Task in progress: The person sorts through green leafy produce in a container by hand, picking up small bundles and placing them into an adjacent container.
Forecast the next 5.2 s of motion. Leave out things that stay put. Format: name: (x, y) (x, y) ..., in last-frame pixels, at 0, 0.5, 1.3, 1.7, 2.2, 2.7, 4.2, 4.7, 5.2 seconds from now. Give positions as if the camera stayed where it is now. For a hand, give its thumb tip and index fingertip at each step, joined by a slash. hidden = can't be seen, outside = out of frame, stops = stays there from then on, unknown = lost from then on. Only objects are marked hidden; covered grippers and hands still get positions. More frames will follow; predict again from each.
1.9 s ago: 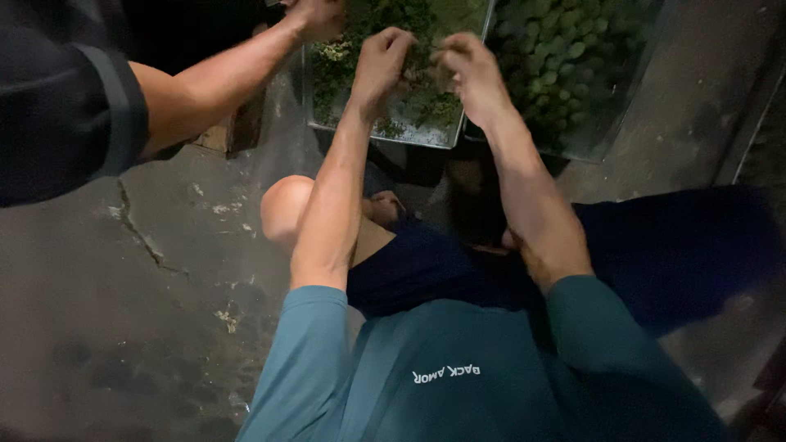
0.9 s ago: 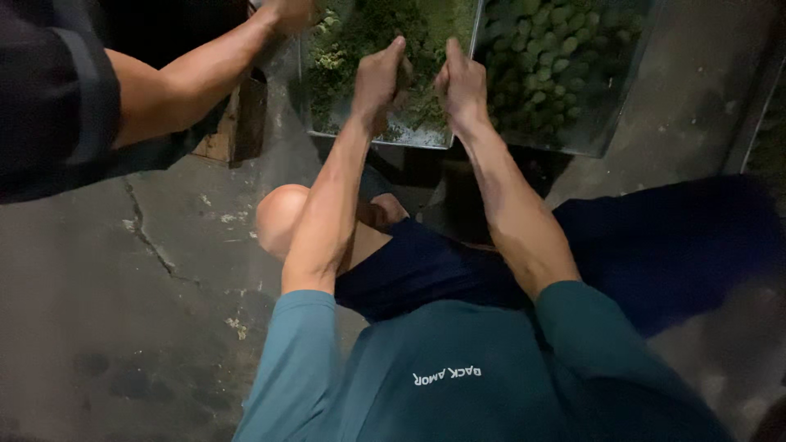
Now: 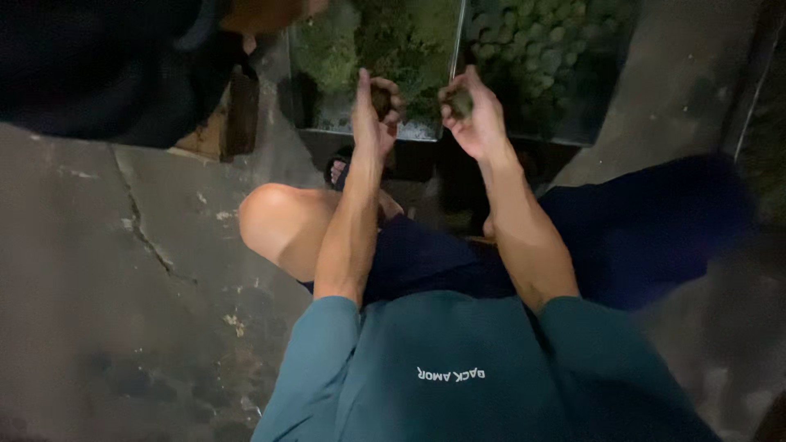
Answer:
left hand: (363, 77)/(382, 91) (360, 80)/(383, 81) (434, 90)/(431, 84) (370, 98)/(364, 67) (359, 114)/(353, 78) (361, 123)/(357, 88) (376, 60)/(381, 85) (390, 75)/(372, 68) (384, 79)/(387, 85)
right hand: (472, 70)/(461, 89) (455, 75)/(443, 78) (525, 115)/(515, 111) (396, 116)/(397, 96) (368, 155)/(362, 143) (423, 127)/(418, 119) (404, 92)/(416, 84) (413, 71)/(422, 92) (412, 85)/(422, 81)

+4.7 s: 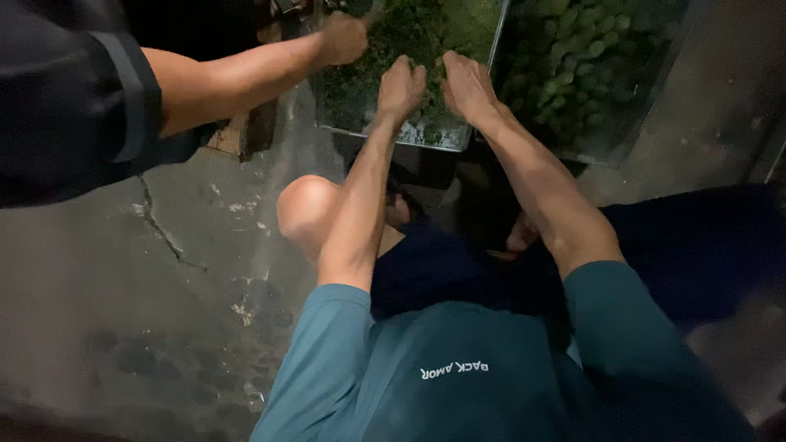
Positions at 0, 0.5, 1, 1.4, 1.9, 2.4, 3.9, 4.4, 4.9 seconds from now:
small green leafy ball: hidden hidden hidden hidden hidden (446, 66) hidden (469, 79) (470, 79)
left hand: (423, 64)/(405, 56) (418, 67)/(419, 74) (411, 65)/(417, 90) (418, 66)/(414, 78) (419, 59)/(408, 80) (425, 60)/(429, 68) (419, 48)/(416, 80) (413, 41)/(420, 75) (406, 41)/(422, 58)
right hand: (448, 61)/(455, 82) (446, 75)/(456, 72) (438, 70)/(443, 69) (435, 63)/(452, 76) (437, 69)/(449, 76) (446, 66)/(449, 59) (457, 56)/(467, 84) (481, 44)/(472, 67) (485, 47)/(470, 65)

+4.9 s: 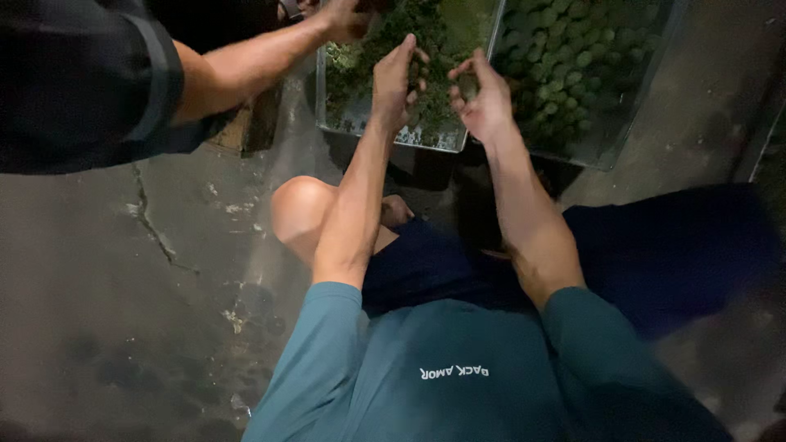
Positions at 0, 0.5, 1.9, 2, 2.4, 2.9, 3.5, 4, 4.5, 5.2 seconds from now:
small green leafy ball: (415, 71) (414, 79) (424, 88) (425, 85) (462, 90) (462, 110) (485, 124) hidden hidden hidden
small green leafy ball: (468, 85) (469, 84) hidden hidden (460, 110) (473, 122) (485, 134) hidden hidden hidden
left hand: (406, 46)/(421, 63) (410, 47)/(421, 69) (415, 74)/(423, 76) (413, 77)/(422, 79) (414, 82)/(414, 74) (422, 83)/(410, 61) (397, 82)/(380, 68) (379, 70)/(362, 93) (364, 61)/(355, 41) (396, 100)/(382, 66)
right hand: (483, 54)/(468, 71) (480, 59)/(468, 70) (422, 94)/(419, 68) (423, 93)/(423, 69) (467, 74)/(456, 82) (465, 94)/(459, 104) (498, 102)/(498, 122) (517, 106)/(526, 102) (399, 84)/(393, 58) (426, 153)/(411, 144)

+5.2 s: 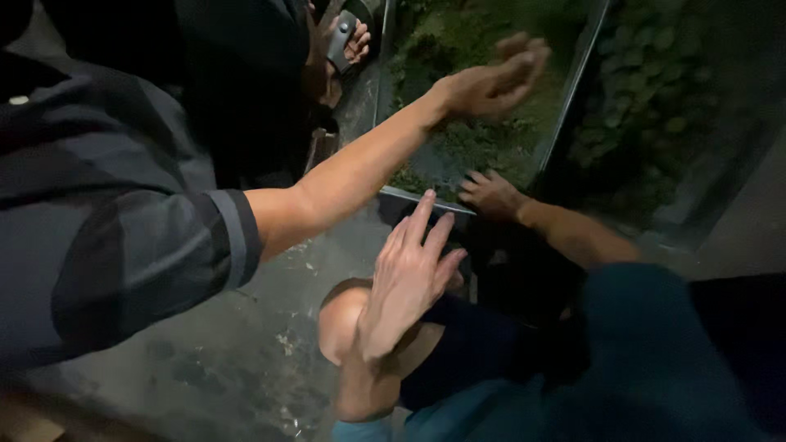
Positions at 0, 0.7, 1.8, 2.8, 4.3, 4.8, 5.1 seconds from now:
left hand: (459, 254)/(447, 217) (480, 225)/(468, 193) (469, 151)/(470, 169) (489, 150)/(469, 174) (487, 150)/(482, 151) (483, 144)/(458, 166) (481, 153)/(463, 156)
right hand: (478, 209)/(462, 195) (496, 180)/(500, 169) (489, 185)/(498, 176) (497, 172)/(526, 144) (510, 169)/(507, 175) (529, 201)/(526, 184) outside

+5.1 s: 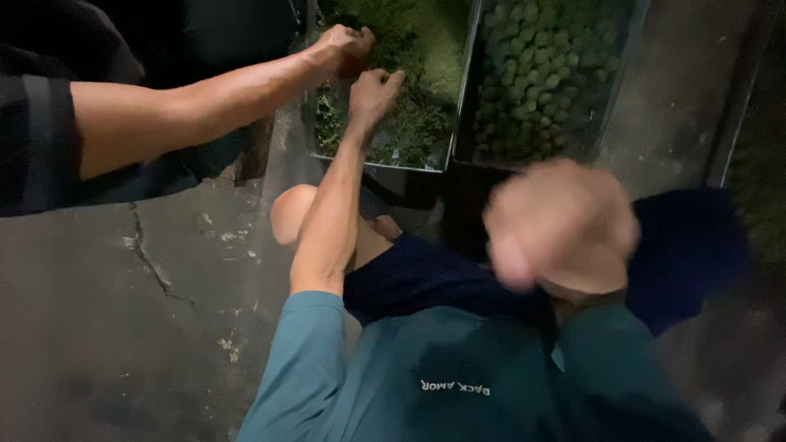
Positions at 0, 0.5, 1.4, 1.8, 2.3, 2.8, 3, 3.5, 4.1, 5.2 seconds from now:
small green leafy ball: hidden hidden hidden hidden (394, 102) (395, 93) (393, 90) (389, 80) stops
small green leafy ball: hidden (625, 408) (480, 166) (467, 144) (441, 112) (436, 95) (443, 94) (461, 92) (457, 103) (449, 90)
left hand: (401, 71)/(390, 86) (399, 73)/(388, 88) (395, 87)/(387, 90) (391, 81)/(394, 75) (395, 69)/(396, 96) (397, 65)/(394, 93) (394, 62)/(395, 87) (381, 52)/(396, 67) (381, 53)/(398, 64) (380, 53)/(398, 60)
right hand: (556, 248)/(529, 259) (565, 431)/outside (448, 162)/(450, 177) (476, 125)/(468, 126) (438, 101)/(442, 100) (424, 90)/(425, 90) (436, 76)/(438, 84) (476, 71)/(459, 82) (472, 81)/(457, 94) (458, 65)/(450, 64)

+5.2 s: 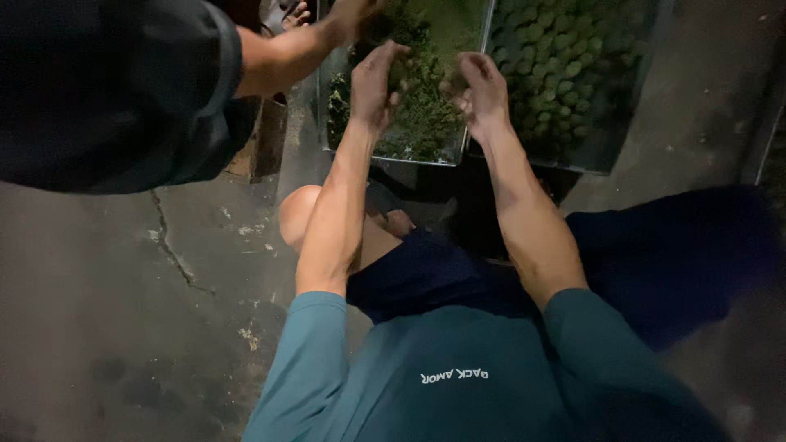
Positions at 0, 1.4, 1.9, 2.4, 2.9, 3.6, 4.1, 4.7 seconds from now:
small green leafy ball: (397, 76) (427, 102) (429, 94) hidden hidden hidden hidden hidden
small green leafy ball: (459, 82) (442, 111) (453, 92) hidden hidden hidden hidden hidden
left hand: (387, 46)/(405, 52) (423, 69)/(440, 87) (422, 79)/(427, 80) (400, 87)/(388, 96) (400, 101)/(390, 53) (326, 301)/(321, 293) (367, 251)/(355, 254) (335, 249)/(346, 251)
right hand: (469, 56)/(460, 55) (428, 113)/(437, 80) (437, 91)/(440, 77) (469, 88)/(469, 116) (498, 105)/(495, 131) (499, 112)/(501, 109) (447, 134)/(446, 116) (450, 163)/(435, 156)

